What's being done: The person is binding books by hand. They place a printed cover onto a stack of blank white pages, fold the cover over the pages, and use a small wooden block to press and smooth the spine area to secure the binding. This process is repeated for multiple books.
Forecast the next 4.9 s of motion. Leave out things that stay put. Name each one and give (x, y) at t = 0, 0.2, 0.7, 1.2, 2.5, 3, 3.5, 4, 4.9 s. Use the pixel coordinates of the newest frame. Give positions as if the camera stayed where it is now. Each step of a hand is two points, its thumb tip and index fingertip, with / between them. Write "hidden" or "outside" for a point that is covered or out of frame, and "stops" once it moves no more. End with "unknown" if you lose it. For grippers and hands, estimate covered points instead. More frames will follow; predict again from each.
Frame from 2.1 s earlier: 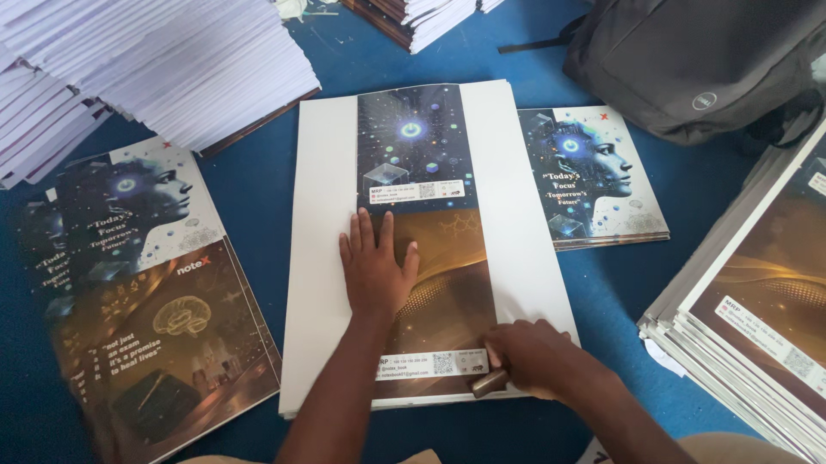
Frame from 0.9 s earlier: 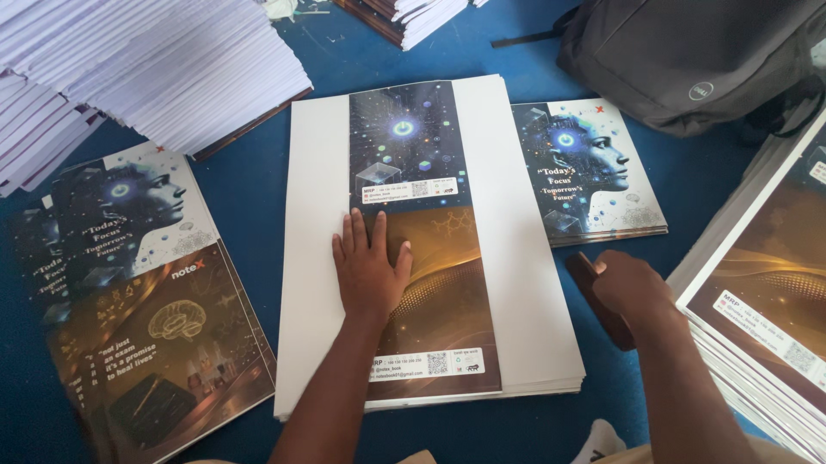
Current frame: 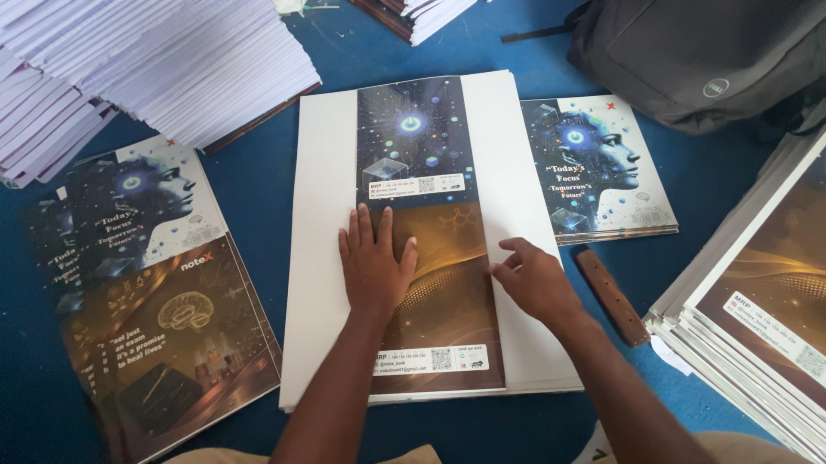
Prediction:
printed blue and brown cover sheet: (425, 229) (425, 229) (427, 231) (418, 228) (349, 242) (337, 257) (307, 280) (248, 306) (180, 286)
left hand: (410, 241)/(384, 208) (411, 241)/(386, 208) (419, 252)/(392, 215) (482, 216)/(421, 203) (326, 196)/(319, 166) (292, 247)/(253, 216) (250, 288)/(219, 263) (184, 327)/(160, 300) (110, 292)/(90, 276)
right hand: (491, 267)/(503, 245) (485, 268)/(499, 246) (478, 279)/(484, 254) (474, 256)/(464, 236) (480, 268)/(485, 261) stops

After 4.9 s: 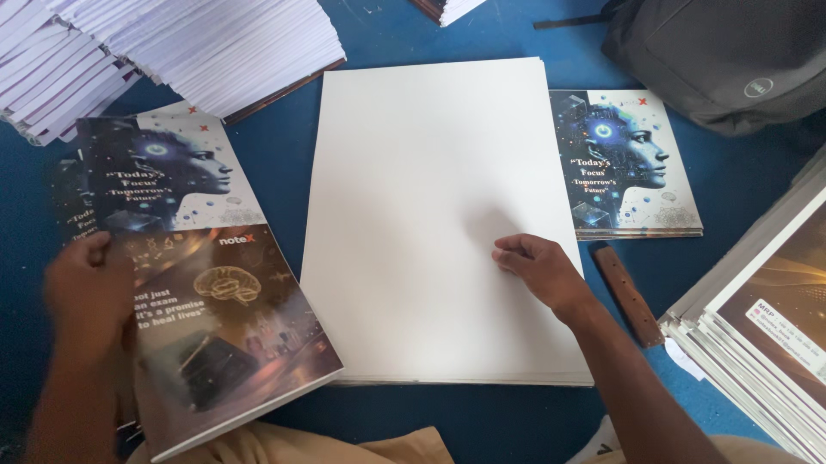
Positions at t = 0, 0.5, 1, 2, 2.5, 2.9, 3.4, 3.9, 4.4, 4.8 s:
printed blue and brown cover sheet: (191, 258) (167, 241) (165, 243) (184, 247) stops
left hand: (120, 259)/(101, 242) (93, 251)/(80, 224) (84, 246)/(80, 240) (181, 215)/(179, 203) (261, 226)/(264, 226) (314, 236)/(316, 230) (333, 251)/(334, 233) (333, 254)/(314, 230) stops
right hand: (496, 255)/(499, 249) (496, 254)/(501, 248) (497, 254)/(502, 248) (496, 257)/(501, 251) (498, 258)/(502, 250) (501, 258)/(506, 250) (536, 248)/(540, 232) (556, 253)/(582, 227) (555, 253)/(583, 240) (565, 239)/(593, 219)

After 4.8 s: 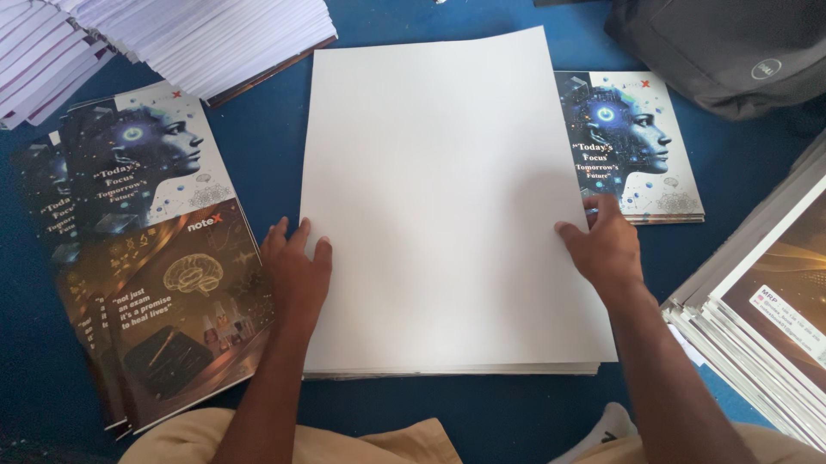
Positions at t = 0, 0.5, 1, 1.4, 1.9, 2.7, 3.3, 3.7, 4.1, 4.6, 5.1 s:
printed blue and brown cover sheet: (444, 197) (449, 200) (454, 201) (462, 201) (478, 204) (513, 204) (521, 198) (503, 189) (486, 185) (472, 185) (464, 188)
left hand: (324, 242)/(305, 221) (313, 237)/(297, 219) (312, 238)/(298, 226) (322, 239)/(313, 224) (344, 245)/(336, 229) (385, 243)/(380, 229) (391, 244)/(385, 228) (396, 246)/(387, 230) (395, 245)/(387, 227) (394, 243)/(401, 236) (414, 239)/(408, 242)
right hand: (559, 226)/(588, 206) (576, 216)/(588, 198) (588, 214)/(596, 199) (597, 215)/(605, 194) (598, 202)/(613, 180) (561, 190)/(570, 168) (545, 213)/(540, 179) (508, 222)/(551, 166) (490, 231)/(537, 172) (468, 234)/(512, 170) (456, 234)/(499, 173)

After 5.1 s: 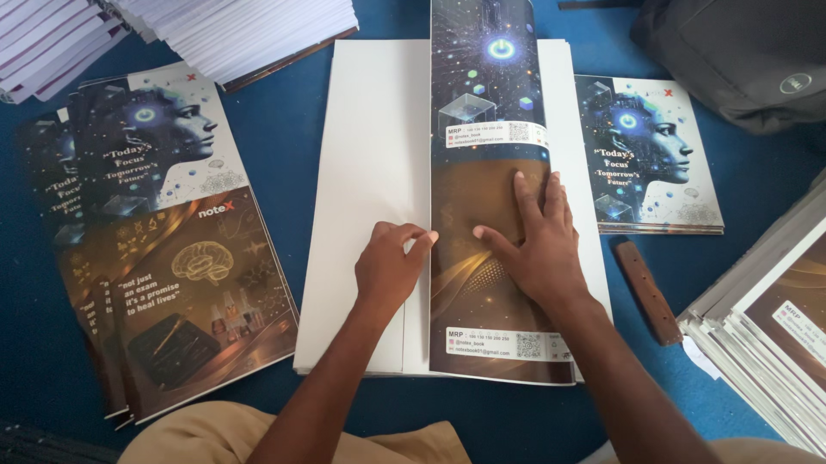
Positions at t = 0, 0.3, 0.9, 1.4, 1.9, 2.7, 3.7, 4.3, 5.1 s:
printed blue and brown cover sheet: (492, 187) (493, 185) (486, 186) (483, 191) (480, 191) (476, 193) (476, 193) (475, 194) (477, 187)
left hand: (432, 237)/(424, 240) (419, 229)/(423, 237) (427, 235)/(419, 242) (425, 241)/(400, 219) (413, 239)/(390, 216) (407, 244)/(393, 216) (407, 244)/(394, 217) (433, 243)/(430, 235) (466, 232)/(441, 193)
right hand: (476, 235)/(521, 175) (480, 230)/(526, 172) (507, 215)/(525, 172) (511, 220)/(538, 175) (501, 220)/(531, 173) (491, 222)/(520, 175) (492, 224)/(522, 178) (490, 225)/(515, 180) (489, 228)/(513, 190)

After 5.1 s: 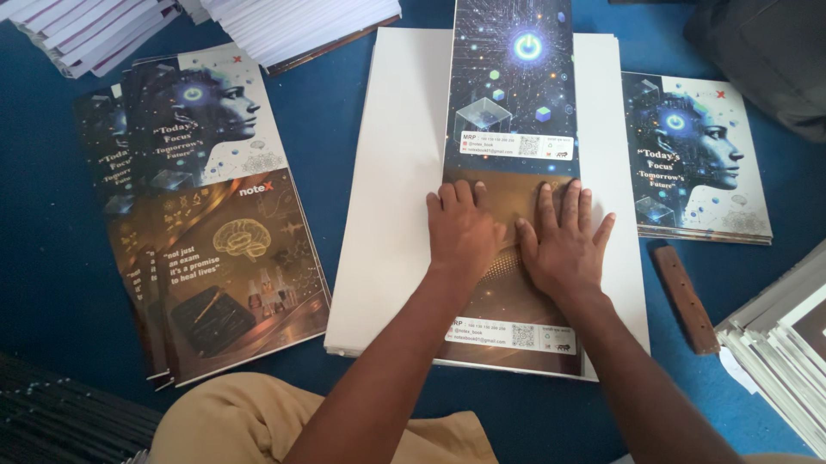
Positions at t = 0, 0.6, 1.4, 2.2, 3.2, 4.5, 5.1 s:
brown wooden block: (685, 299) (685, 299) (685, 299) (672, 295) (688, 276) (565, 237) (564, 209)
right hand: (522, 222)/(548, 185) (523, 223)/(549, 187) (567, 214)/(572, 202) (657, 258)/(677, 275) (674, 262)/(697, 254) (570, 252)/(558, 223) (575, 226)/(565, 195)

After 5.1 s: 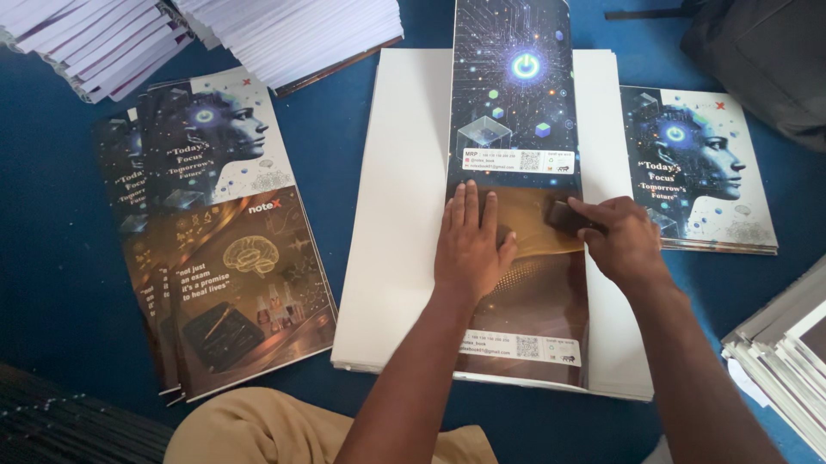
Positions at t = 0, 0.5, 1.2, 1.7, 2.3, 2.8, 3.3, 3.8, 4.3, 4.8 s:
brown wooden block: (570, 219) (573, 192) (576, 161) (577, 139) (575, 122) (573, 108) (569, 94) (568, 80) (566, 68) (563, 58)
right hand: (583, 236)/(572, 204) (583, 208)/(573, 176) (584, 177)/(579, 144) (580, 157)/(582, 126) (576, 140)/(583, 112) (577, 129)/(582, 103) (575, 115)/(580, 89) (571, 101)/(578, 76) (570, 87)/(576, 63) (563, 77)/(574, 54)

